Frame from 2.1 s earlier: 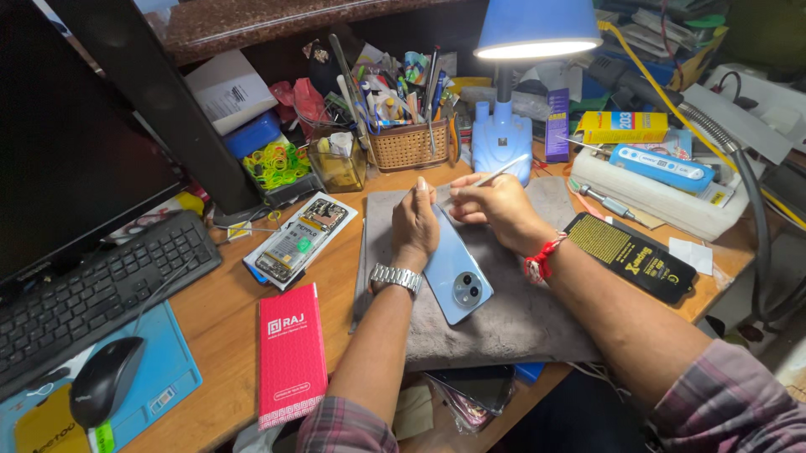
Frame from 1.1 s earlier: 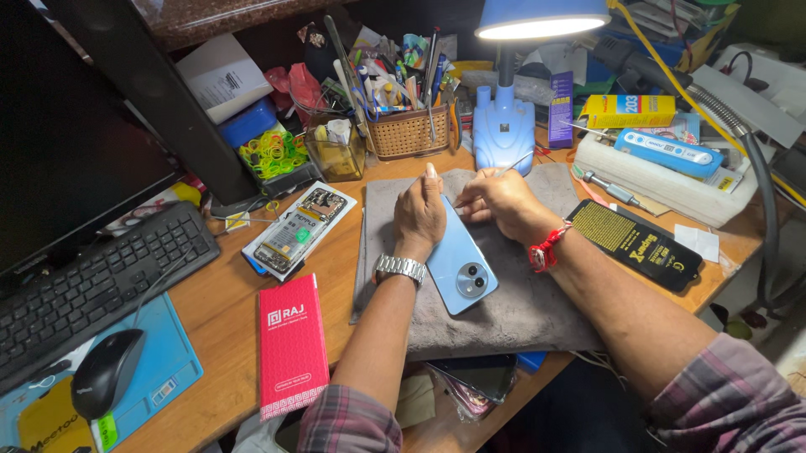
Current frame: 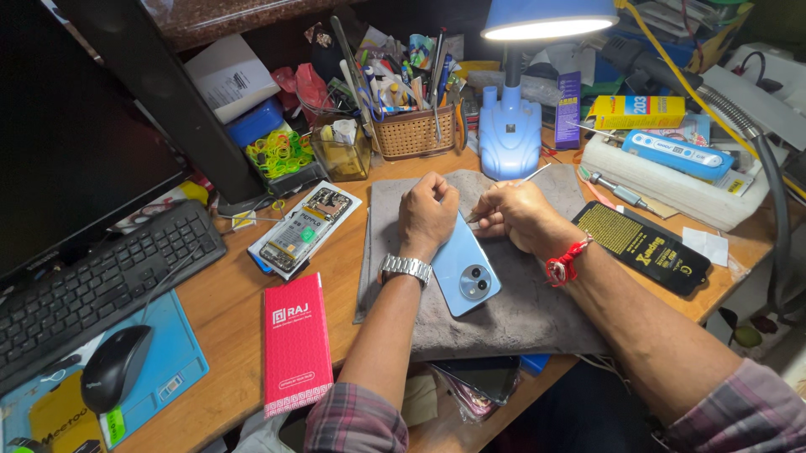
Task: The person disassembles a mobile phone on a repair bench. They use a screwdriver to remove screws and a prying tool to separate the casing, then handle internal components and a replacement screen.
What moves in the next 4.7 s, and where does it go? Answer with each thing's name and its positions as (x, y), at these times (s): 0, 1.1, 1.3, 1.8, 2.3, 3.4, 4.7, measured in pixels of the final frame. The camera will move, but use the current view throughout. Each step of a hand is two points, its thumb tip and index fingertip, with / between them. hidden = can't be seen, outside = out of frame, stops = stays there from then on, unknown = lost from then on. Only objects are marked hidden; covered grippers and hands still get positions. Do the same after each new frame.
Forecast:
light blue smartphone: (460, 260) (459, 256) (456, 254) (464, 227) (465, 232) (478, 236) (480, 238)
thin metal prying tool: (513, 190) (500, 185) (497, 183) (492, 181) (458, 162) (486, 169) (493, 164)
left hand: (449, 187)/(443, 198) (429, 172)/(432, 200) (439, 184)/(412, 191) (444, 193)/(424, 170) (437, 194)/(419, 179) (456, 194)/(429, 186) (459, 202)/(435, 184)
right hand: (482, 202)/(480, 207) (470, 196)/(471, 201) (467, 196)/(471, 198) (470, 193)/(468, 194) (442, 186)/(451, 200) (470, 180)/(474, 197) (470, 184)/(478, 208)

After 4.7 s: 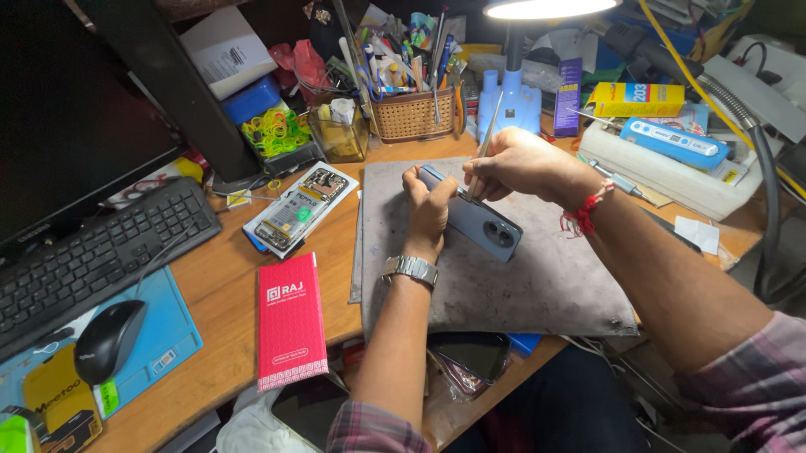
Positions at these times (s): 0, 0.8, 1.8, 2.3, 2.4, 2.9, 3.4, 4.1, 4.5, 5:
light blue smartphone: (472, 218) (470, 220) (471, 216) (476, 216) (474, 215) (478, 215) (485, 218) (485, 215) (497, 213) (503, 200)
thin metal prying tool: (486, 142) (487, 152) (501, 156) (498, 154) (502, 147) (484, 150) (484, 149) (584, 181) (648, 201) (589, 227)
left hand: (452, 181)/(429, 163) (450, 182)/(430, 166) (452, 181)/(428, 166) (458, 178)/(429, 164) (458, 179)/(428, 164) (460, 179)/(429, 167) (471, 184)/(444, 164) (473, 182)/(430, 167) (489, 173)/(440, 166) (502, 156)/(462, 131)
right hand: (463, 162)/(471, 186) (469, 169)/(476, 191) (482, 172)/(483, 181) (479, 172)/(492, 189) (480, 168)/(487, 186) (485, 186)/(502, 186) (495, 191)/(502, 196) (501, 156)/(509, 170) (609, 186)/(594, 184) (542, 222)/(551, 212)

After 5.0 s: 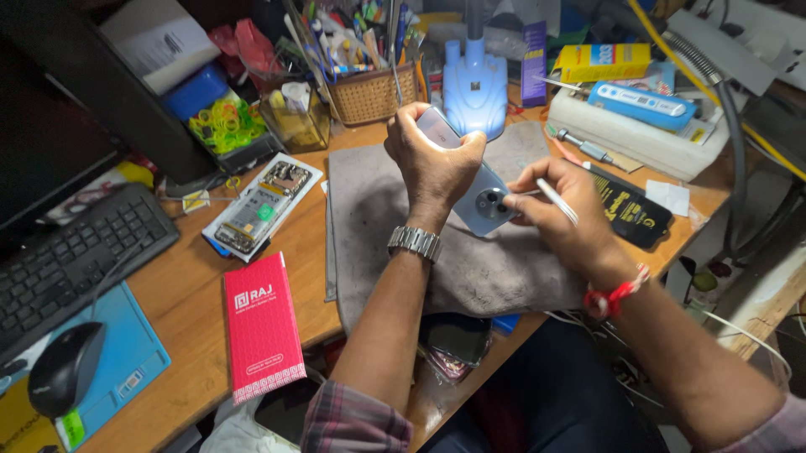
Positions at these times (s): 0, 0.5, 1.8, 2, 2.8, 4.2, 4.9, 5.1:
light blue smartphone: (471, 180) (499, 167) (538, 176) (540, 176) (493, 188) (471, 207) stops
thin metal prying tool: (555, 200) (621, 174) (624, 167) (629, 167) (613, 202) (594, 227) (640, 275) (640, 275)
black screen protector sheet with yellow print: (626, 205) (626, 205) (626, 205) (626, 205) (626, 205) (626, 205) (626, 205) (585, 185)
left hand: (467, 135)/(424, 112) (524, 158)/(506, 130) (556, 210)/(514, 124) (555, 210)/(516, 121) (530, 194)/(519, 144) (530, 209)/(523, 159) (530, 213)/(492, 179) (528, 213)/(489, 183)
right hand: (511, 199)/(518, 189) (553, 180)/(559, 164) (558, 166)/(557, 152) (561, 163)/(558, 154) (552, 180)/(538, 182) (557, 214)/(561, 210) (626, 277)/(609, 210) (585, 205)/(577, 153)

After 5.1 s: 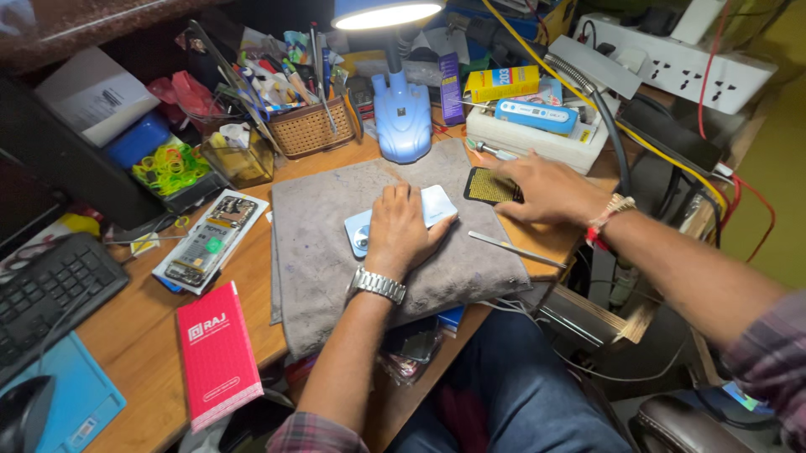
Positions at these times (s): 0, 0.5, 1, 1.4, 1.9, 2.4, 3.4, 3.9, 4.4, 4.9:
black screen protector sheet with yellow print: (501, 187) (644, 81) (522, 238) (506, 231) (495, 236) (491, 233) (493, 232) (490, 227) (483, 198) (506, 182)
left hand: (454, 220)/(416, 197) (453, 219)/(420, 182) (453, 216)/(422, 182) (453, 216)/(421, 183) (456, 222)/(417, 188) (455, 221)/(421, 190) (459, 243)/(423, 195) (458, 240)/(423, 196) (456, 257)/(429, 201) (462, 253)/(435, 204)
right hand: (501, 205)/(487, 160) (642, 58)/(630, 56) (485, 199)/(482, 206) (463, 196)/(462, 202) (454, 205)/(457, 207) (451, 201)/(454, 203) (450, 201)/(454, 204) (451, 195)/(452, 197) (455, 160)/(463, 162) (526, 158)/(516, 114)

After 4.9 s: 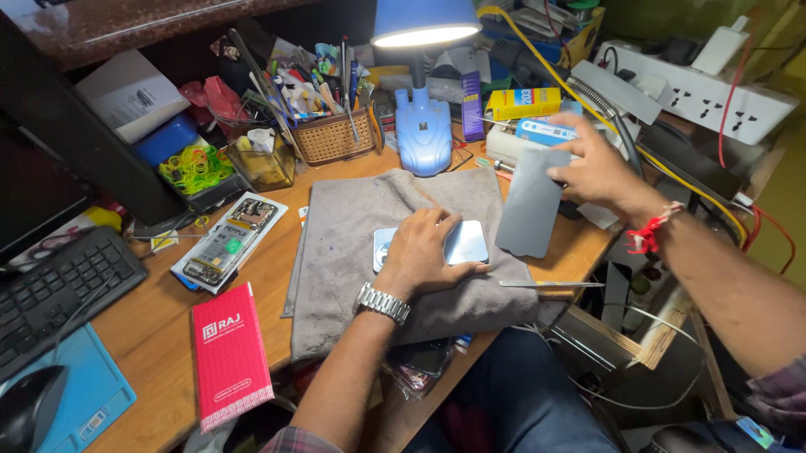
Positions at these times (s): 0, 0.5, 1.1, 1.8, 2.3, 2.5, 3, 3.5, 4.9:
light blue smartphone: (431, 245) (434, 233) (441, 205) (437, 188) (427, 190) (428, 196) (435, 195) (430, 195) (422, 191)
black screen protector sheet with yellow print: (531, 201) (559, 160) (505, 144) (465, 229) (472, 120) (478, 143) (488, 136) stops
left hand: (484, 270)/(458, 219) (474, 238)/(461, 218) (461, 201)/(448, 210) (449, 186)/(436, 199) (460, 222)/(401, 143) (437, 223)/(431, 163) (457, 220)/(436, 165) (456, 221)/(433, 169) (452, 211)/(421, 171)
right hand: (552, 178)/(544, 135) (565, 168)/(572, 148) (504, 187)/(512, 163) (464, 199)/(457, 190) (459, 183)/(459, 177) (462, 189)/(458, 181) (479, 179)/(477, 185) (473, 190)/(476, 190) (472, 191)/(470, 191)

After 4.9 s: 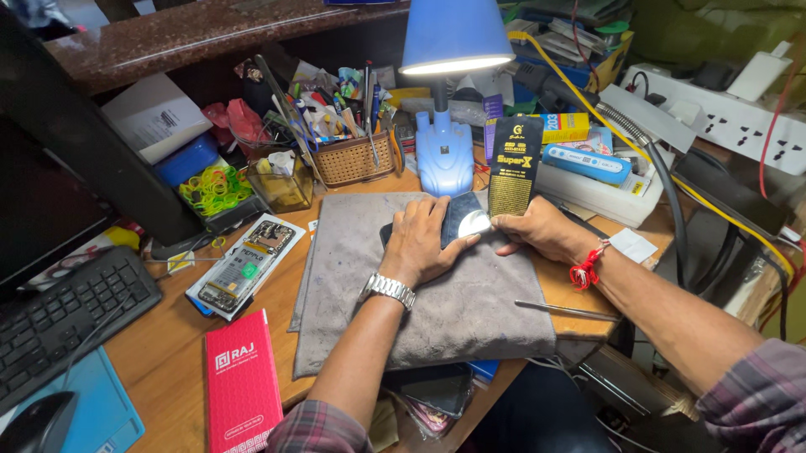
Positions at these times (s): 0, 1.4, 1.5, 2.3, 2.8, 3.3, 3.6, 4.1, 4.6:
light blue smartphone: (443, 220) (471, 348) (471, 354) (477, 315) (456, 273) (409, 278) (398, 289) (403, 277) (406, 273)
black screen protector sheet with yellow print: (514, 167) (589, 258) (589, 258) (589, 258) (589, 258) (568, 241) (595, 220) (589, 393) (591, 399)
left hand: (475, 241)/(443, 199) (418, 298)/(494, 291) (417, 302)/(492, 291) (364, 285)/(468, 283) (499, 329)/(433, 256) (427, 291)/(413, 263) (437, 292)/(408, 266) (445, 285)/(428, 267) (444, 274)/(428, 260)
right hand: (494, 221)/(493, 220) (518, 268)/(490, 261) (522, 268)/(494, 263) (547, 277)/(514, 254) (524, 314)/(497, 286) (573, 268)/(606, 237) (575, 250)/(582, 237) (510, 325)/(506, 296) (515, 311)/(505, 291)

